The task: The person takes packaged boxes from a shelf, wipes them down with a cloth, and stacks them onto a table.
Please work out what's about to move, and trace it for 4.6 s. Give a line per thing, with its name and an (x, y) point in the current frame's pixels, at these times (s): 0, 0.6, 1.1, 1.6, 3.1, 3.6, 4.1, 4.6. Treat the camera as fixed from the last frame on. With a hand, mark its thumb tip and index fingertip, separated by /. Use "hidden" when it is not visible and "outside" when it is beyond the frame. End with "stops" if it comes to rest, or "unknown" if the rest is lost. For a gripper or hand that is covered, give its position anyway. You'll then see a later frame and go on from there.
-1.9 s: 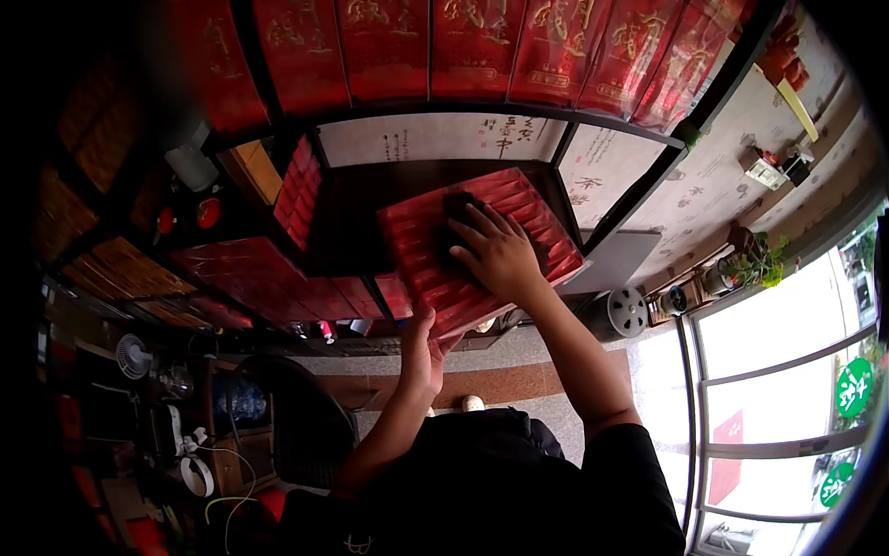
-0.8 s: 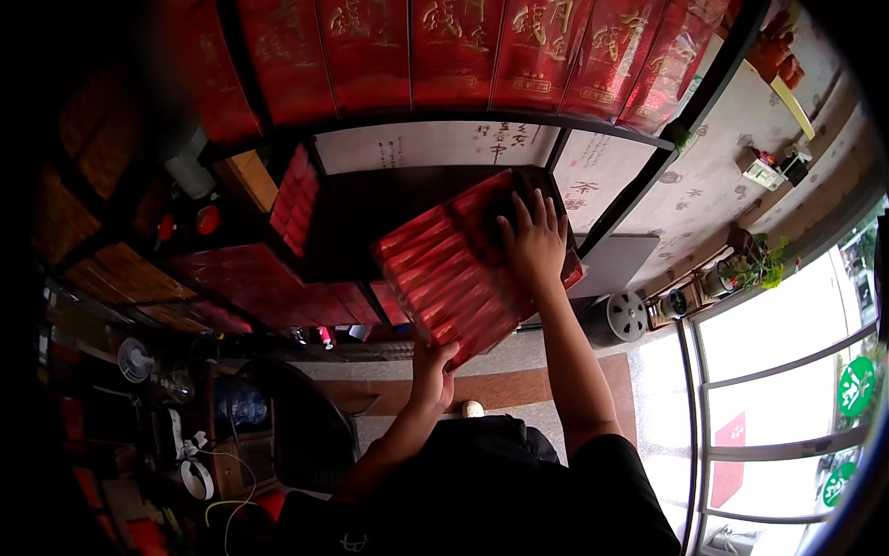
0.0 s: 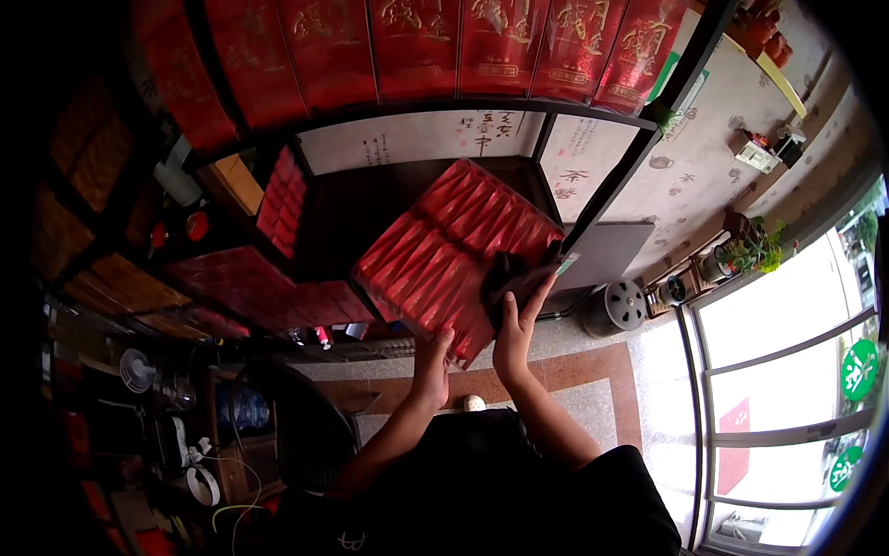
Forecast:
clear box of red packets: (458, 260) (458, 274) (455, 314) (469, 326) (439, 282) (440, 295) (425, 305) (365, 312)
dark brown cloth: (511, 285) (532, 291) (541, 289) (467, 273) (498, 350) (374, 314) (388, 232) (404, 274)
left hand: (450, 330)/(441, 308) (447, 357)/(434, 333) (425, 389)/(415, 342) (426, 402)/(421, 346) (390, 336)/(394, 293) (356, 336)/(394, 311) (390, 342)/(408, 310) (370, 382)/(350, 338)
right hand: (509, 295)/(552, 271) (529, 292)/(543, 275) (550, 257)/(549, 269) (454, 291)/(465, 268) (494, 371)/(479, 369) (391, 341)/(367, 305) (377, 239)/(386, 219) (412, 297)/(409, 239)

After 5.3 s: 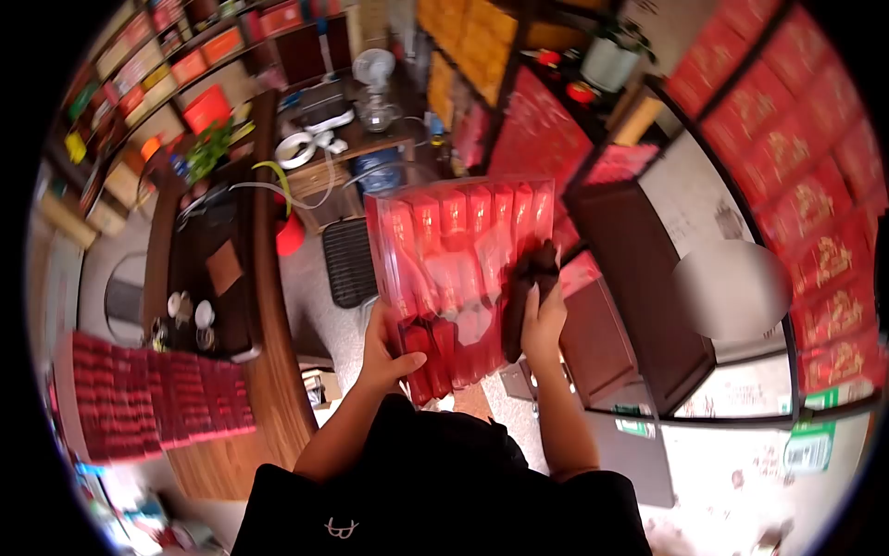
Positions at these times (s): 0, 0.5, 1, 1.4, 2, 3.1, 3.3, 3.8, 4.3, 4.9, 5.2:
clear box of red packets: (461, 285) (264, 280) (159, 466) (209, 527) (237, 471) (238, 463) (238, 463) hidden hidden hidden hidden
clear box of red packets: (579, 271) (579, 271) (579, 271) (579, 271) (579, 271) (579, 271) (579, 271) (579, 271) (575, 277) (569, 310) (557, 290)
dark brown cloth: (529, 295) (355, 361) (242, 434) (241, 494) (271, 454) (314, 381) (409, 360) (538, 366) (568, 357) (586, 346) (544, 331)
left hand: (421, 356)/(402, 290) (270, 399)/(226, 357) (225, 544)/(194, 516) outside/(226, 555) (245, 494)/(247, 498) (248, 400)/(246, 390) (321, 349)/(321, 334) (556, 308)/(558, 293) (605, 279)/(584, 246) (572, 333)/(567, 279) (567, 302)/(555, 286)
right hand: (527, 286)/(551, 254) (353, 336)/(343, 316) (232, 449)/(218, 414) (233, 496)/(227, 487) (257, 453)/(260, 451) (316, 337)/(290, 347) (432, 324)/(402, 319) (533, 347)/(553, 335) (559, 328)/(583, 336) (579, 315)/(593, 310) (564, 323)/(572, 308)

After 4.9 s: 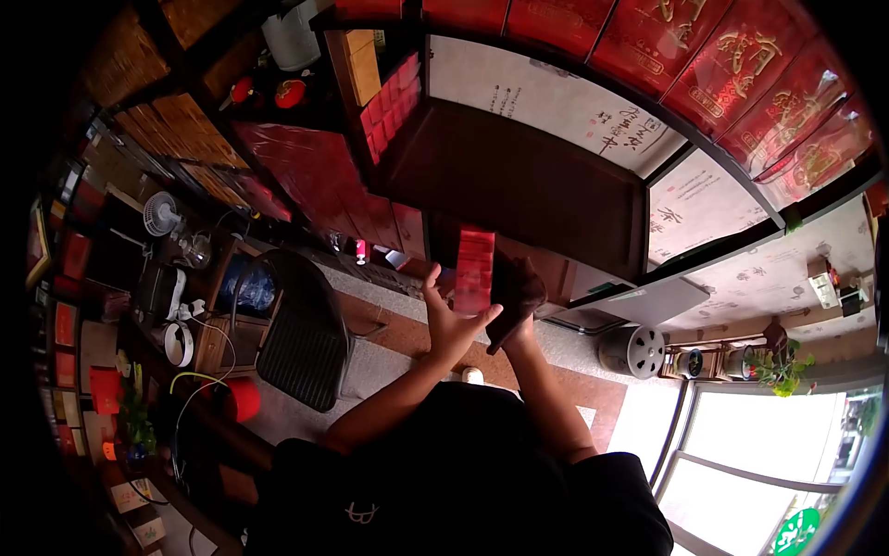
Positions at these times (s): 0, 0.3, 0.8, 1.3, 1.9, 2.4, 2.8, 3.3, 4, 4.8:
clear box of red packets: (474, 270) (447, 260) (414, 331) (476, 245) (492, 241) (495, 262) (502, 257) (505, 258) (509, 251) (500, 242)
dark brown cloth: (515, 297) (469, 320) (410, 363) (424, 302) (555, 224) (542, 208) (428, 250) (495, 265) (482, 295) (456, 347)
left hand: (493, 304)/(442, 267) (462, 288)/(441, 272) (362, 395)/(365, 355) (394, 322)/(419, 291) (437, 285)/(455, 265) (429, 299)/(452, 281) (413, 306)/(449, 289) (427, 300)/(458, 288) (424, 295)/(466, 280) (432, 292)/(485, 288)
right hand: (483, 279)/(491, 259) (477, 299)/(473, 274) (409, 443)/(395, 380) (405, 401)/(388, 333) (553, 222)/(575, 194) (523, 220)/(540, 181) (435, 294)/(414, 263) (459, 298)/(464, 249) (458, 347)/(461, 297) (438, 395)/(444, 364)

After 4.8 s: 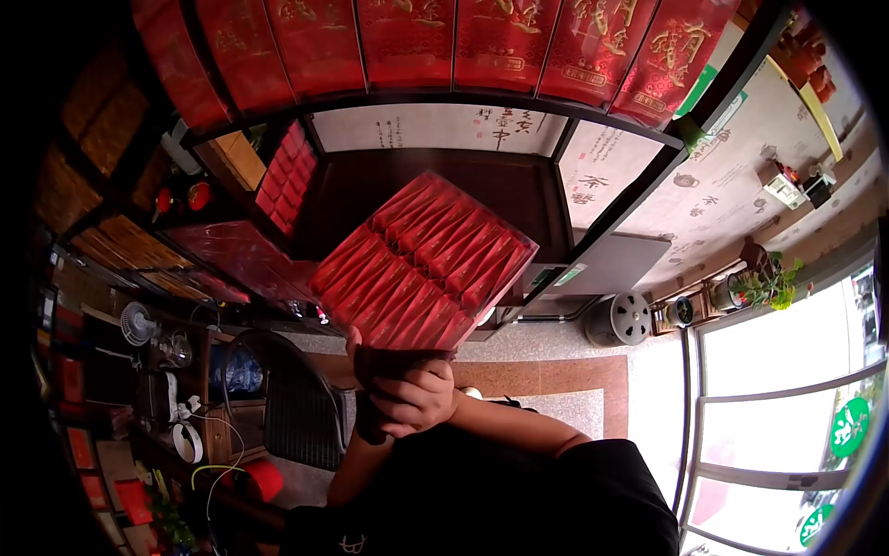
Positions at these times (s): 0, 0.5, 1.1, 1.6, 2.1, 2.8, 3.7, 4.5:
clear box of red packets: (424, 267) (424, 271) (414, 264) (444, 262) (457, 219) (448, 223) (404, 220) (411, 217)
dark brown cloth: (385, 378) (457, 319) (408, 408) (355, 296) (358, 262) (325, 278) (515, 278) (509, 255)
left hand: (356, 334)/(407, 316) (358, 328)/(390, 311) (358, 322)/(404, 301) (383, 334)/(358, 288) (365, 274)/(355, 232) (332, 249)/(335, 220) (334, 282)/(319, 237) (337, 280)/(330, 246)
right hand: (382, 425)/(378, 396) (469, 340)/(456, 309) (428, 381)/(416, 383) (342, 357)/(316, 289) (339, 294)/(350, 244) (314, 288)/(319, 253) (519, 232)/(514, 231) (543, 226)/(523, 227)

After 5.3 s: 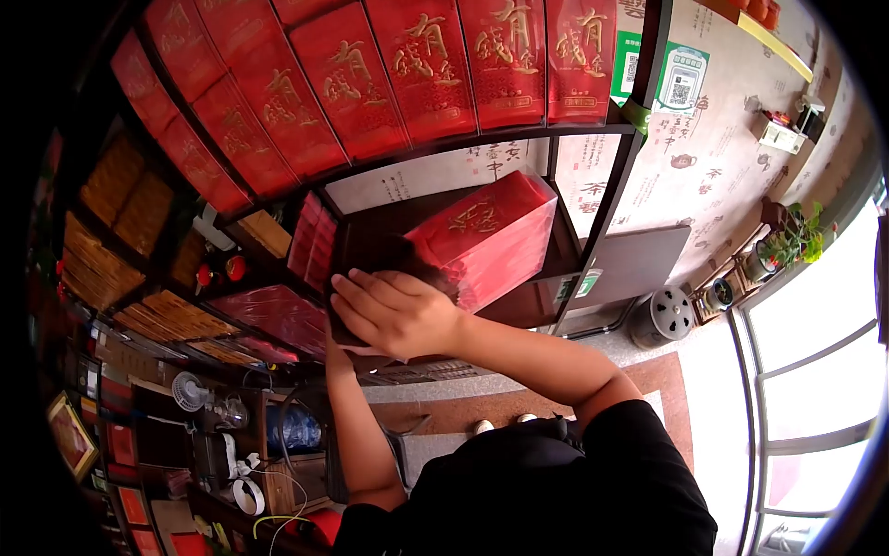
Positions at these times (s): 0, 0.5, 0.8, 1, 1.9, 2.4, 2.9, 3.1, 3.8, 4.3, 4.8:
clear box of red packets: (447, 261) (435, 258) (425, 279) (408, 298) (474, 426) (433, 307) (446, 288) (446, 286) (435, 292) (430, 297) (435, 301)
dark brown cloth: (386, 275) (473, 243) (445, 283) (472, 259) (532, 371) (545, 275) (421, 307) (408, 300) (393, 306) (400, 262) (436, 240)
left hand: (382, 319)/(352, 279) (393, 337)/(350, 279) (352, 359)/(340, 319) (332, 381)/(332, 339) (436, 391)/(460, 387) (366, 355)/(378, 331) (393, 340)/(382, 322) (387, 339)/(392, 323) (381, 335)/(390, 314) (378, 337)/(388, 313) (404, 338)/(391, 319)
right hand: (351, 333)/(349, 295) (426, 293)/(444, 233) (417, 316)/(411, 269) (455, 248)/(484, 197) (548, 426)/(514, 350) (529, 266)/(529, 244) (412, 356)/(392, 309) (428, 351)/(406, 322) (406, 310)/(397, 294) (411, 280)/(411, 246) (416, 250)/(410, 225)

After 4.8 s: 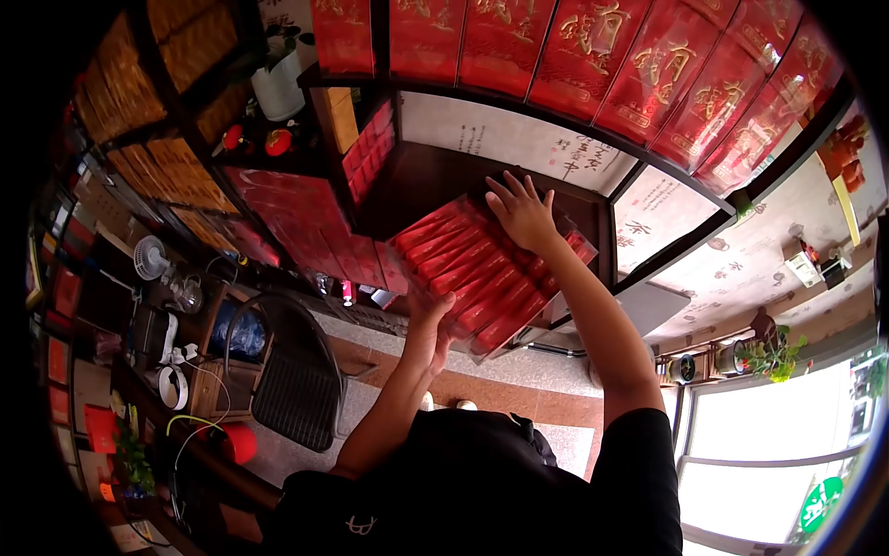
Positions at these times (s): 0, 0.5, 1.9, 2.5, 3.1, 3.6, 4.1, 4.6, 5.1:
clear box of red packets: (489, 267) (489, 258) (482, 268) (475, 271) (490, 285) (468, 255) (479, 269) (473, 286) (475, 294)
dark brown cloth: (503, 208) (504, 280) (423, 228) (442, 299) (446, 269) (491, 332) (445, 323) (431, 298) (480, 227)
left hand: (447, 292)/(430, 266) (418, 288)/(427, 266) (373, 284)/(410, 266) (356, 283)/(406, 264) (365, 292)/(416, 274) (429, 288)/(421, 264) (414, 312)/(425, 298) (445, 359)/(427, 320) (454, 367)/(426, 322)
right hand: (482, 209)/(483, 182) (502, 313)/(479, 286) (396, 246)/(386, 224) (427, 359)/(425, 344) (412, 321)/(417, 311) (502, 366)/(496, 365) (452, 356)/(437, 322) (423, 328)/(410, 297) (445, 256)/(470, 235)

